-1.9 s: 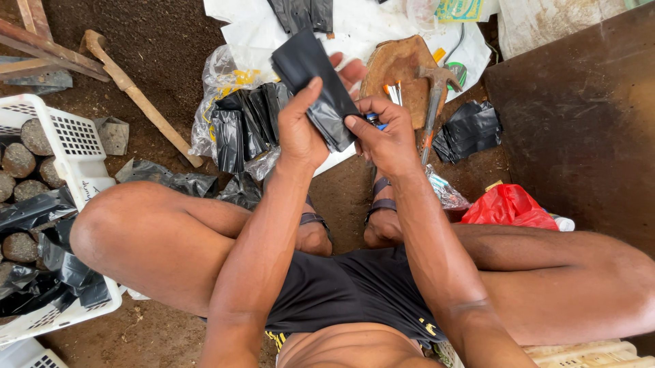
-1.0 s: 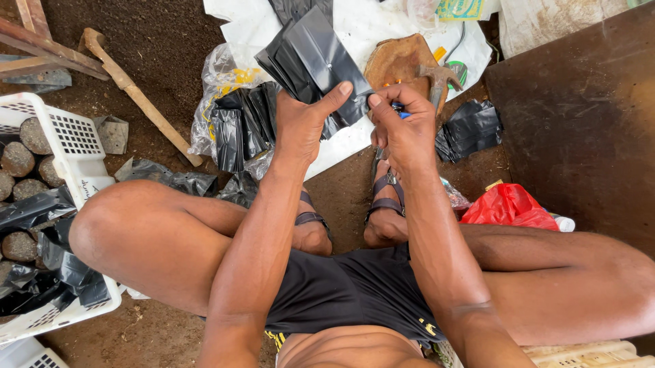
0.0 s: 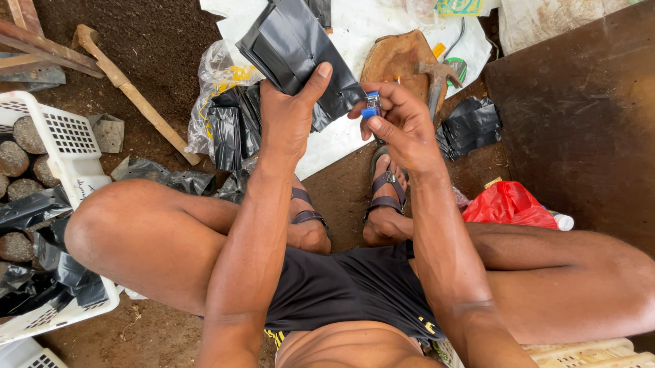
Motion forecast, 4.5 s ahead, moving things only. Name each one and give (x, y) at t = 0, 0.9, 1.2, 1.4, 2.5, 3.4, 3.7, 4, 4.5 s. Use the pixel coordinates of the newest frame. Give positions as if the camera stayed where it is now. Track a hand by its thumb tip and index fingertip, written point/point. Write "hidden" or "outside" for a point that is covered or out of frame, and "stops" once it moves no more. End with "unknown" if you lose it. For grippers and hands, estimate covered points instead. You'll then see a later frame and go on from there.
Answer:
stack of black plastic bags: (301, 59) (314, 87) (320, 90) (311, 97) (300, 91) (336, 80) (334, 80) stops
small blue and metal stapler: (372, 106) (375, 114) (372, 116) (370, 119) (369, 110) (403, 105) (401, 105) (399, 110) (404, 106)
left hand: (327, 68)/(323, 61) (307, 67)/(322, 38) (311, 68)/(333, 43) (288, 58)/(304, 34) (255, 58)/(260, 50) (331, 77)/(342, 44) (326, 70)/(341, 39) (337, 84)/(337, 39) (331, 114)/(343, 38)
right hand: (368, 116)/(363, 85) (345, 119)/(348, 113) (343, 116)/(347, 119) (335, 128)/(345, 125) (348, 116)/(349, 88) (366, 105)/(377, 102) (365, 107)/(374, 100) (364, 106)/(373, 116) (363, 105)/(377, 101)

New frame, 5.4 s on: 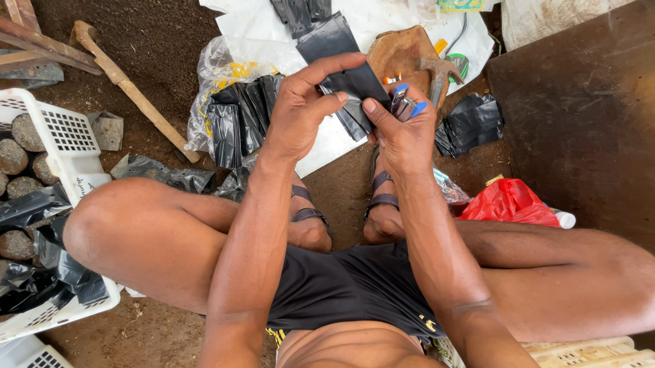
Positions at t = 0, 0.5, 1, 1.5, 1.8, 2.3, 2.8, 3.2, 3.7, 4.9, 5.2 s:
stack of black plastic bags: (342, 76) (345, 82) (333, 76) (327, 66) (311, 62) (315, 64) (321, 68) (323, 69) (329, 70) (339, 67) (333, 60)
small blue and metal stapler: (407, 104) (409, 105) (406, 103) (394, 107) (373, 125) (370, 125) (374, 122) (374, 121) (375, 115) (421, 106) (401, 110)
left hand: (345, 101)/(358, 62) (343, 89)/(363, 60) (342, 111)/(353, 46) (343, 92)/(348, 46) (329, 84)/(333, 44) (338, 87)/(336, 41) (333, 89)/(352, 55) (333, 94)/(356, 60) (344, 97)/(363, 63) (346, 118)/(356, 54) (357, 100)/(348, 43)
right hand: (366, 101)/(377, 96) (368, 103)/(381, 95) (376, 92)/(382, 97) (393, 110)/(372, 103) (384, 128)/(362, 110) (378, 129)/(364, 100) (378, 129)/(363, 101) (378, 128)/(366, 103) (374, 118)/(368, 102) (391, 97)/(389, 102) (407, 113)/(380, 111)

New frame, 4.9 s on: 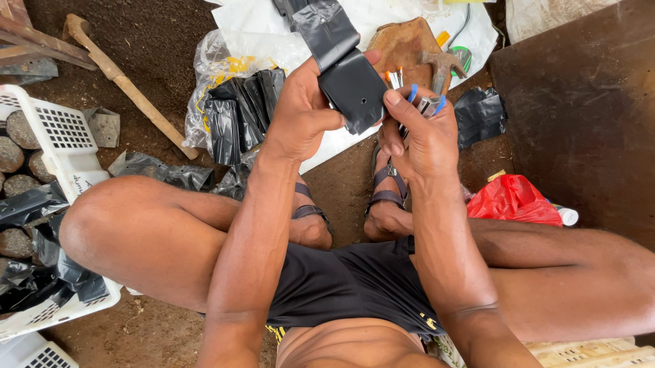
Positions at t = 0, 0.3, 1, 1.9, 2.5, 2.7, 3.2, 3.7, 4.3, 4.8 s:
stack of black plastic bags: (340, 63) (334, 57) (336, 59) (341, 62) (330, 62) (332, 62) (343, 65) (322, 55) (330, 62) (327, 61)
small blue and metal stapler: (424, 104) (403, 109) (385, 118) (383, 111) (409, 106) (406, 108) (427, 105) (394, 116) (386, 120) (383, 121)
left hand: (346, 116)/(358, 50) (358, 98)/(349, 38) (356, 98)/(358, 49) (362, 104)/(367, 51) (303, 54)/(355, 52) (315, 55)/(358, 56) (348, 123)/(364, 64) (347, 91)/(351, 44) (339, 96)/(362, 44) (333, 94)/(357, 46)
right hand: (393, 95)/(391, 100) (409, 113)/(382, 110) (391, 124)/(374, 97) (385, 113)/(377, 101) (362, 115)/(382, 103) (369, 103)/(377, 110) (390, 93)/(393, 99) (401, 114)/(372, 92) (392, 124)/(380, 96) (388, 125)/(374, 97)

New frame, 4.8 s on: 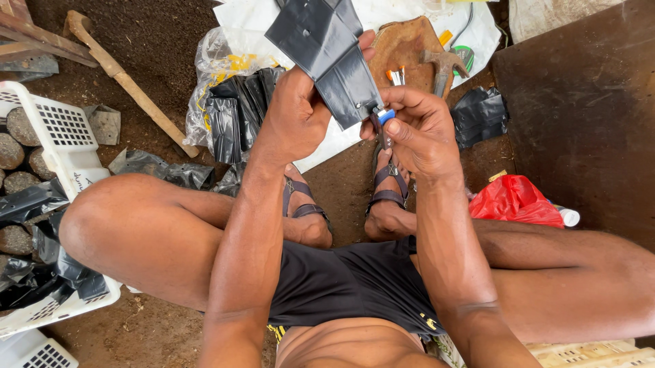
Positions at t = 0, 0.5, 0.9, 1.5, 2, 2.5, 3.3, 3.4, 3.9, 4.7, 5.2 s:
stack of black plastic bags: (330, 59) (334, 62) (336, 60) (333, 61) (335, 67) (345, 72) (327, 60) (325, 56) (337, 61) stops
small blue and metal stapler: (385, 121) (386, 116) (385, 112) (416, 105) (405, 111) (418, 106) (398, 123) (392, 126) (393, 121) (393, 115) (415, 104)
left hand: (335, 93)/(359, 45) (335, 98)/(369, 49) (341, 99)/(374, 53) (312, 56)/(361, 52) (317, 54)/(360, 63) (352, 118)/(362, 79) (348, 102)/(359, 48) (344, 99)/(356, 45) (358, 107)/(373, 54) (357, 113)/(373, 64) (316, 60)/(361, 60)
right hand: (390, 125)/(376, 96) (389, 118)/(381, 96) (387, 115)/(379, 98) (370, 105)/(387, 98) (374, 101)/(380, 106) (391, 87)/(397, 101) (411, 118)/(383, 102) (407, 121)/(382, 105) (402, 113)/(385, 97) (395, 106)/(387, 101) (376, 107)/(389, 108)

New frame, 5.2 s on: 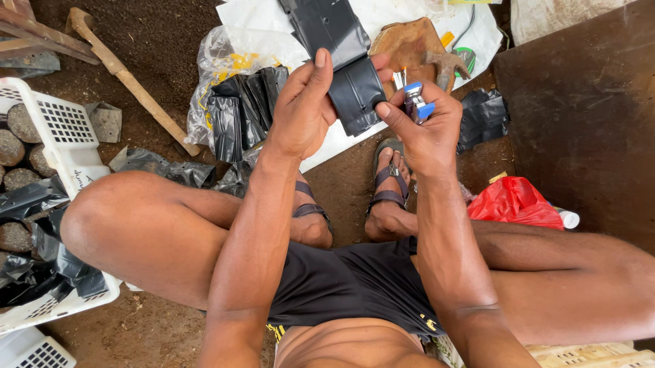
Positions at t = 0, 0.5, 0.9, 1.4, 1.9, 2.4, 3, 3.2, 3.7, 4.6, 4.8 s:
small blue and metal stapler: (418, 103) (432, 99) (433, 104) (408, 115) (395, 119) (394, 115) (413, 103) (418, 103) (437, 97) (399, 117) (398, 116)
left hand: (319, 58)/(365, 59) (347, 119)/(371, 60) (354, 121)/(371, 57) (352, 98)/(361, 47) (362, 99)/(371, 45) (365, 102)/(373, 52) (315, 54)/(363, 53) (345, 82)/(368, 57) (357, 112)/(374, 61) (363, 101)/(369, 52) (364, 103)/(372, 51)
right hand: (378, 106)/(391, 107) (402, 90)/(405, 104) (401, 89)/(406, 99) (432, 104)/(399, 93) (403, 110)/(385, 96) (401, 107)/(387, 97) (376, 103)/(392, 101) (389, 99)/(392, 102) (407, 94)/(413, 106) (408, 108)/(390, 94) (407, 107)/(390, 95)

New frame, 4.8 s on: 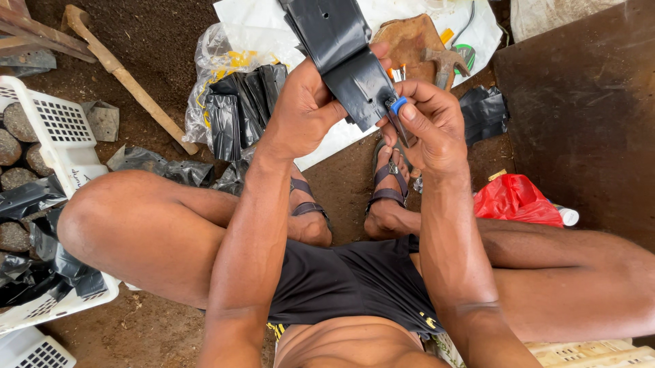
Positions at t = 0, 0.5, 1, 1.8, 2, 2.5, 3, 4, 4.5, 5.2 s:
stack of black plastic bags: (342, 59) (346, 62) (344, 61) (331, 53) (337, 57) (346, 63) (343, 60) (354, 67) (336, 55) (335, 57)
small blue and metal stapler: (398, 116) (407, 111) (423, 99) (402, 113) (397, 121) (399, 117) (423, 100) (438, 95) (417, 112) (402, 115)
left hand: (364, 102)/(372, 51) (365, 94)/(376, 57) (343, 77)/(366, 61) (347, 94)/(358, 43) (357, 95)/(367, 46) (363, 105)/(375, 55) (334, 62)/(368, 55) (353, 118)/(368, 75) (357, 94)/(360, 50) (343, 101)/(363, 50)
right hand: (407, 107)/(391, 94) (422, 110)/(401, 94) (395, 93)/(399, 100) (413, 112)/(393, 100) (403, 117)/(389, 98) (406, 114)/(391, 99) (391, 118)/(400, 91) (408, 88)/(411, 106) (428, 101)/(400, 88) (415, 114)/(398, 94)

